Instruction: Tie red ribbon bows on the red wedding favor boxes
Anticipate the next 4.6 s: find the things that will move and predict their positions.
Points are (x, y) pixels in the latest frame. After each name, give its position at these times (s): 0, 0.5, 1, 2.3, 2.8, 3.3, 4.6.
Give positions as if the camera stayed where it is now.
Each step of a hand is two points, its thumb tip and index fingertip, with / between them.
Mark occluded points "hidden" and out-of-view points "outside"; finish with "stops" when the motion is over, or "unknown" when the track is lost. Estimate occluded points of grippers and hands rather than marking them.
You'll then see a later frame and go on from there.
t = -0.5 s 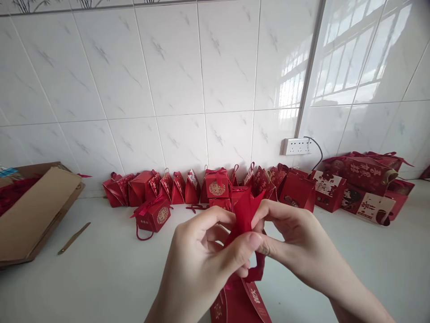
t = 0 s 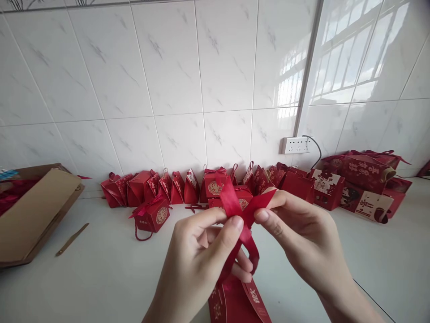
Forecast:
red satin ribbon: (243, 223) (230, 223) (233, 225) (243, 222) (243, 214) (224, 242) (239, 276)
red favor box with gold lettering and cord handle: (236, 301) (236, 301) (236, 301) (236, 301) (242, 302) (243, 322) (240, 303)
left hand: (247, 216)/(247, 240) (230, 203)/(232, 210) (234, 210)/(237, 218) (238, 211)/(231, 219) (231, 206)/(232, 209) (178, 250)/(177, 259) (179, 298)/(177, 280)
right hand: (254, 211)/(257, 225) (248, 240)/(240, 245) (240, 228)/(239, 219) (244, 227)/(260, 229) (262, 194)/(268, 207) (275, 200)/(283, 211) (310, 281)/(310, 272)

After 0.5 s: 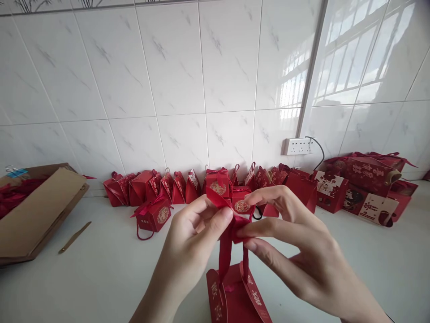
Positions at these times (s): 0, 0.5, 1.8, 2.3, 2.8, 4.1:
red satin ribbon: (232, 224) (236, 226) (246, 224) (246, 215) (226, 243) (240, 277)
red favor box with gold lettering and cord handle: (235, 298) (235, 298) (235, 298) (244, 303) (245, 322) (241, 305)
left hand: (233, 204)/(235, 211) (237, 211)/(239, 219) (241, 212)/(233, 220) (233, 207)/(235, 209) (180, 250)/(179, 259) (180, 297)/(178, 279)
right hand: (251, 241)/(243, 246) (242, 229)/(242, 220) (247, 228)/(262, 230) (265, 196)/(270, 208) (277, 201)/(286, 213) (312, 284)/(312, 275)

